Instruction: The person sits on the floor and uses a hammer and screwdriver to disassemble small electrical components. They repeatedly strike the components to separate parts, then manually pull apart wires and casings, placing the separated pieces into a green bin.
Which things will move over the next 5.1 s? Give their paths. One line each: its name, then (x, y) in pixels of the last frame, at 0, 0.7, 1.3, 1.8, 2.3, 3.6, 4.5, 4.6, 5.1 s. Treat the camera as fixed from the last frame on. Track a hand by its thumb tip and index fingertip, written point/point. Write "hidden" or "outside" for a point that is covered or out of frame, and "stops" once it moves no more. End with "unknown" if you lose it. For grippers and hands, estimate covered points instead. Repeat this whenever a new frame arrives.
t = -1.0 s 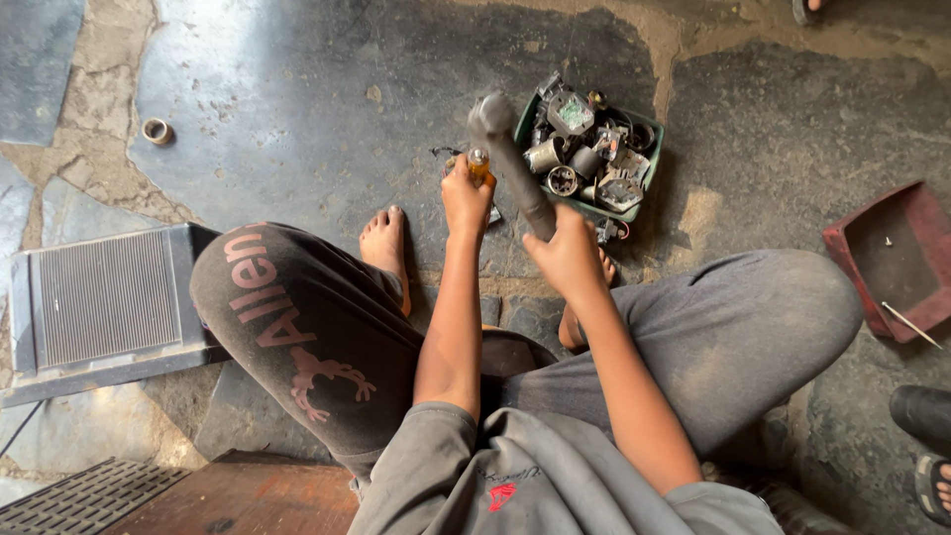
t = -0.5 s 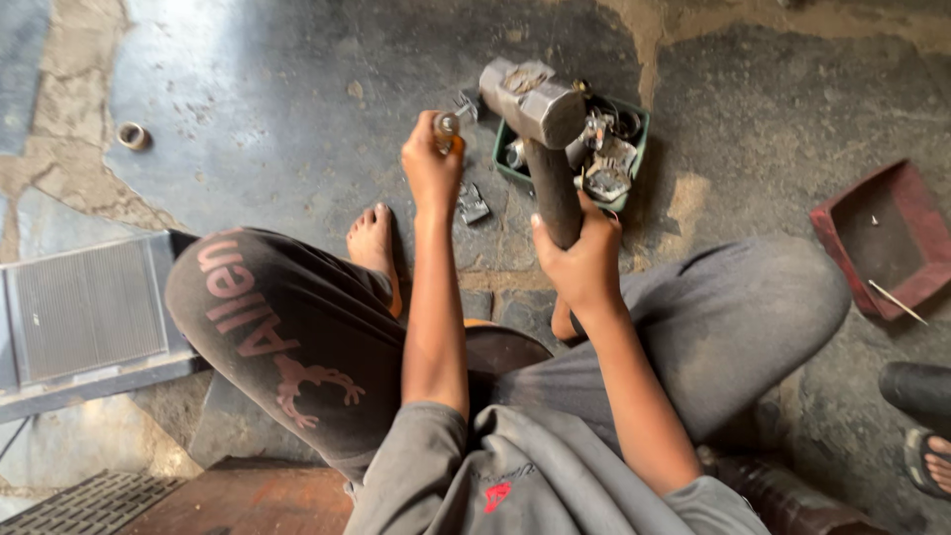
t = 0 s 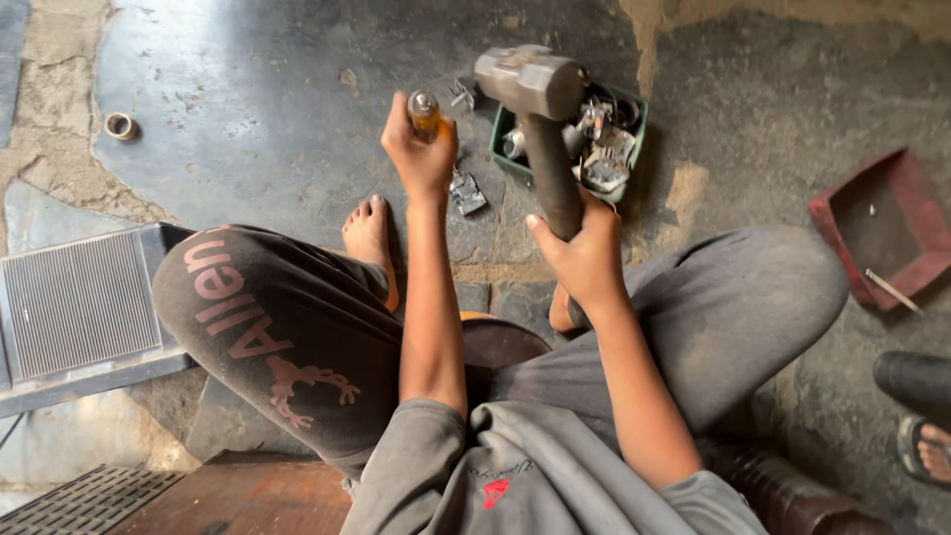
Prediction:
steel hammer with wooden handle: (544, 140) (547, 154) (615, 164) (618, 129) (576, 147) (517, 163) (554, 183) (526, 158) (560, 159)
amber-handled screwdriver: (425, 117) (442, 94) (457, 119) (428, 97) (467, 121) (439, 99) (446, 112) (448, 99) (440, 145)
left hand: (441, 106)/(426, 109) (457, 83)/(432, 84) (473, 97)/(446, 110) (460, 101)/(429, 88) (490, 135)/(463, 106) (453, 97)/(445, 82) (468, 107)/(454, 81) (466, 107)/(451, 82) (470, 136)/(450, 137)
right hand: (534, 221)/(549, 204) (540, 234)/(556, 227) (558, 233)/(574, 225) (556, 232)/(578, 227) (540, 238)/(560, 235) (536, 234)/(545, 210) (535, 236)/(547, 216) (525, 240)/(538, 221) (520, 221)/(537, 227)

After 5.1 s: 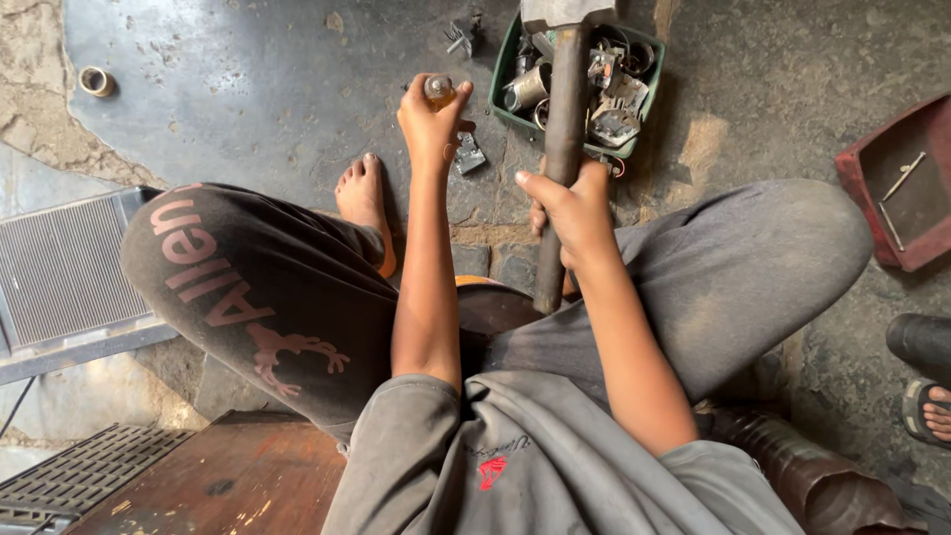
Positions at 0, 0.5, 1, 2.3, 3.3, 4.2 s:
steel hammer with wooden handle: (568, 107) (572, 111) (610, 110) (599, 116) (544, 131) (504, 142)
amber-handled screwdriver: (438, 94) (452, 100) (444, 100) (438, 106) (438, 110) (478, 120)
left hand: (470, 84)/(450, 85) (469, 104)/(452, 89) (465, 99)/(437, 89) (453, 100)/(432, 101) (459, 104)/(443, 98) (491, 142)/(476, 132)
right hand: (523, 177)/(541, 184) (526, 148)/(537, 159) (557, 140)/(569, 145) (549, 144)/(566, 157) (514, 181)/(535, 181) (510, 233)/(544, 198)

